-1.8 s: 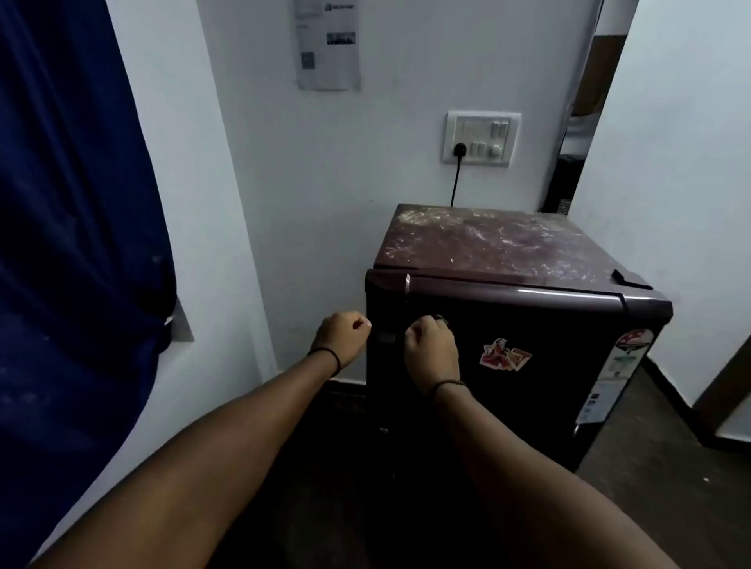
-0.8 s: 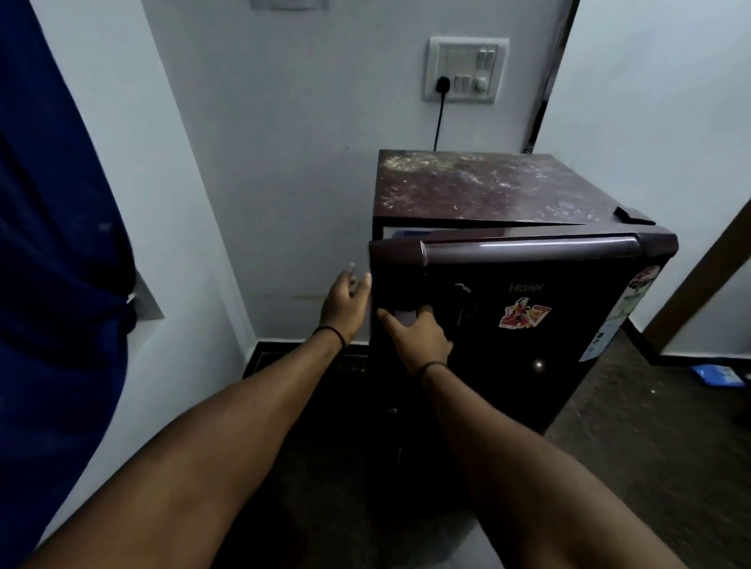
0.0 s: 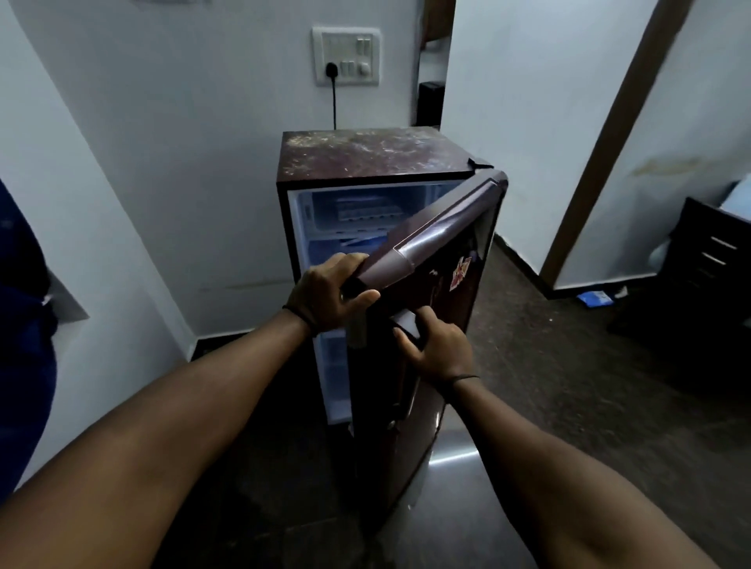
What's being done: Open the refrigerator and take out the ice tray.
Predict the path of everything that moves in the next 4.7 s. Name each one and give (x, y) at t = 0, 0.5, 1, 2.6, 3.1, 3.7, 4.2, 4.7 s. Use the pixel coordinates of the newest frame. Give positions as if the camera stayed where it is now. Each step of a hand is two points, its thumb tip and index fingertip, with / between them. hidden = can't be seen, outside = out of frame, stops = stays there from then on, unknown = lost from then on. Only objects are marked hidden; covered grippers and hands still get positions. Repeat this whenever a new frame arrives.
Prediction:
maroon refrigerator door: (429, 323) (503, 396) (525, 385) (563, 364) (563, 364) (563, 364) (563, 364) (527, 381)
white ice tray: (368, 211) (368, 211) (368, 211) hidden hidden (373, 231) (387, 281) (416, 270)
left hand: (378, 286)/(366, 254) (544, 367)/(547, 315) (575, 362)/(609, 321) unknown
right hand: (396, 330)/(418, 328) (578, 382)/(600, 355) (568, 412)/(607, 385) unknown

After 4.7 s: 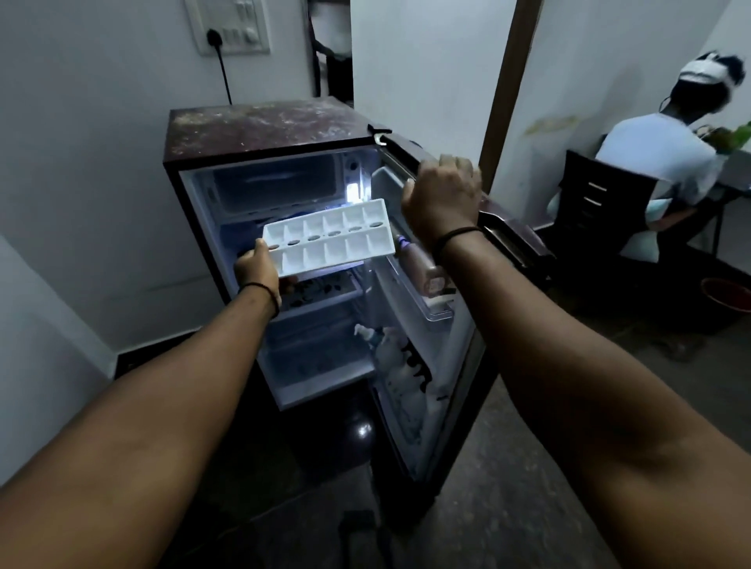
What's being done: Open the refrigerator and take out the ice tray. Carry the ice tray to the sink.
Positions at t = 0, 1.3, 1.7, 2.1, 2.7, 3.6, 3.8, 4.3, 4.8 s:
maroon refrigerator door: (440, 323) (341, 295) (316, 267) (322, 259) (311, 248) (311, 248) (311, 248) (311, 248) hidden
white ice tray: (329, 237) (199, 211) (158, 200) (164, 197) (234, 251) (423, 290) (474, 265) (487, 192) (456, 142)
left hand: (263, 238)/(276, 248) (116, 219)/(134, 231) (90, 206)/(109, 217) (102, 202)/(120, 211) (178, 264)/(193, 270) (375, 308)/(377, 312) (419, 283)/(423, 288) (439, 222)/(446, 221) (417, 174)/(424, 172)
right hand: (414, 176)/(425, 170) (294, 216)/(275, 196) (226, 187)/(226, 165) (238, 168)/(223, 148) (294, 257)/(286, 264) (460, 317)/(458, 320) (498, 299)/(495, 300) (503, 227)/(500, 228) (464, 170)/(463, 170)

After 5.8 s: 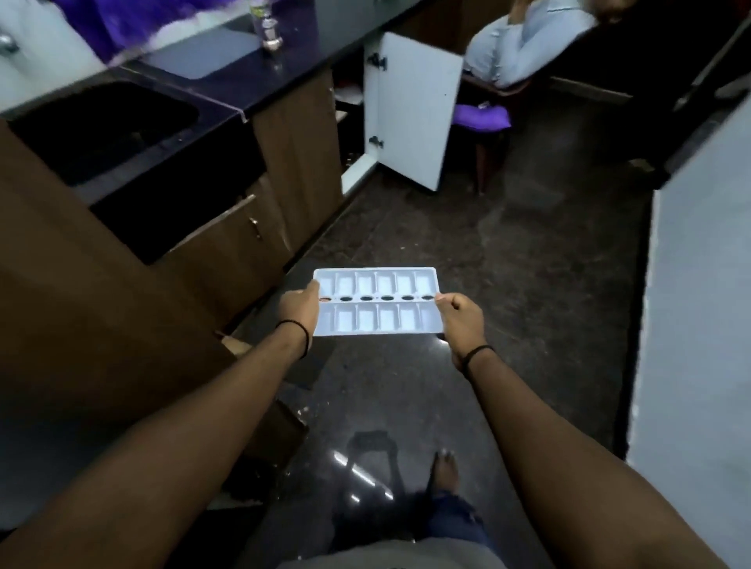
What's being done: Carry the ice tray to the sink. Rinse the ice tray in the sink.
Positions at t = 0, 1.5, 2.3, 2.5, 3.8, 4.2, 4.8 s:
white ice tray: (377, 300) (145, 91) (74, 71) (71, 66) (55, 63) (50, 58) (64, 68)
left hand: (317, 280)/(323, 299) (105, 102)/(119, 107) outside/(17, 77) outside (7, 19)/(16, 35) outside outside/(14, 37)
right hand: (437, 298)/(433, 308) (170, 72)/(176, 78) (99, 51)/(102, 53) (96, 46)/(100, 50) (81, 46)/(84, 48) (79, 42)/(81, 44) (92, 52)/(96, 53)

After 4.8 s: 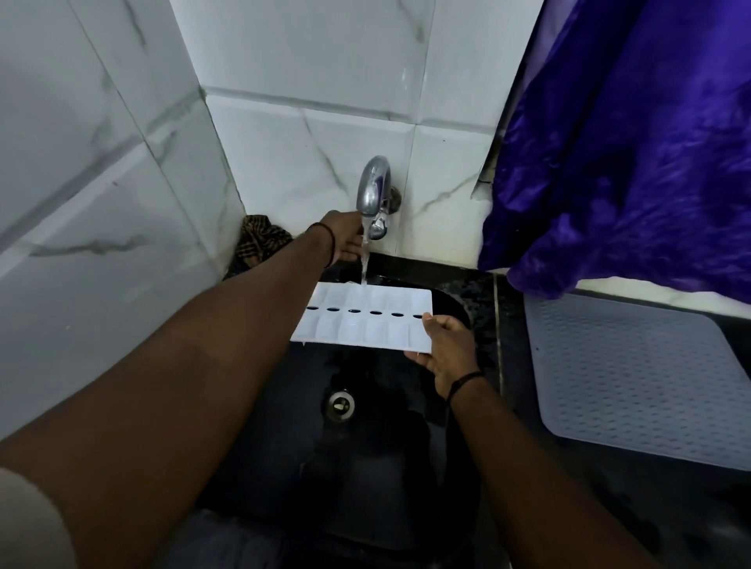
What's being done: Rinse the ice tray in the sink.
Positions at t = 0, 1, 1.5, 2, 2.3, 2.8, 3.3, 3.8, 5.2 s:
white ice tray: (364, 314) (360, 326) (362, 312) (349, 293) (333, 291) (339, 295) (305, 269) (307, 249) (330, 261)
left hand: (370, 216)/(369, 233) (383, 218)/(377, 237) (361, 215)/(350, 237) (308, 279)/(319, 293) (301, 274)/(312, 286) (289, 247)/(298, 265) (301, 284)/(305, 285) (301, 263)/(303, 264) (321, 268)/(327, 272)
right hand: (424, 314)/(423, 324) (416, 323)/(414, 331) (421, 311)/(419, 319) (395, 303)/(399, 269) (335, 296)/(348, 285) (358, 279)/(374, 289) (360, 304)/(354, 302) (357, 278)/(357, 279) (343, 295)/(357, 288)

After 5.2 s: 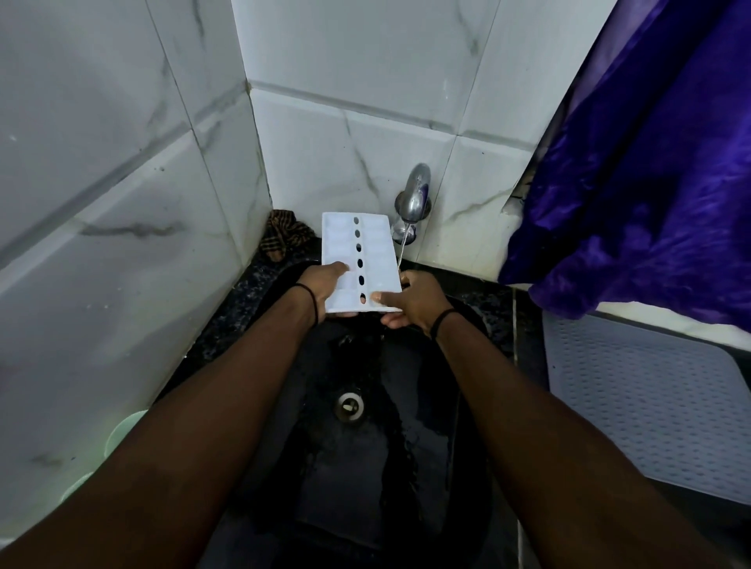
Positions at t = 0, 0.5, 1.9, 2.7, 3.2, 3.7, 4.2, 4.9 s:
white ice tray: (360, 263) (360, 264) (355, 267) (358, 267) (361, 272) (357, 276) (354, 282) (362, 295)
left hand: (350, 269)/(354, 273) (347, 273)/(351, 275) (341, 276)/(345, 278) (342, 278)/(346, 278) (347, 283)/(353, 283) (343, 286)/(348, 285) (341, 293)/(346, 291) (353, 273)/(361, 279)
right hand: (371, 297)/(384, 291) (378, 297)/(376, 294) (385, 301)/(372, 291) (386, 306)/(371, 292) (371, 301)/(373, 289) (378, 318)/(364, 287) (374, 314)/(360, 295) (375, 300)/(380, 299)

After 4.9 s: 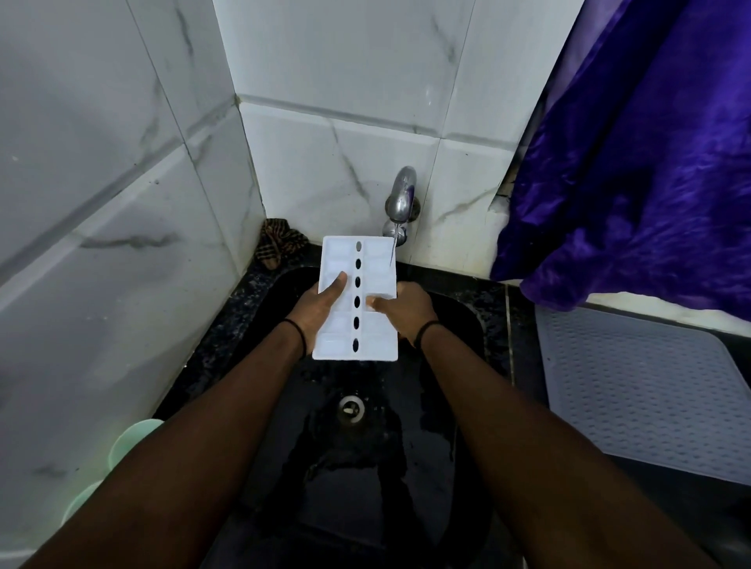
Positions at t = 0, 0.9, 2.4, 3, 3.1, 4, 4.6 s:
white ice tray: (357, 296) (353, 292) (361, 308) (349, 305) (354, 304) (356, 319) (357, 332)
left hand: (347, 275)/(356, 281) (340, 271)/(345, 277) (342, 287)/(348, 285) (333, 289)/(343, 278) (338, 289)/(348, 277) (344, 280)/(352, 278) (346, 297)/(354, 292)

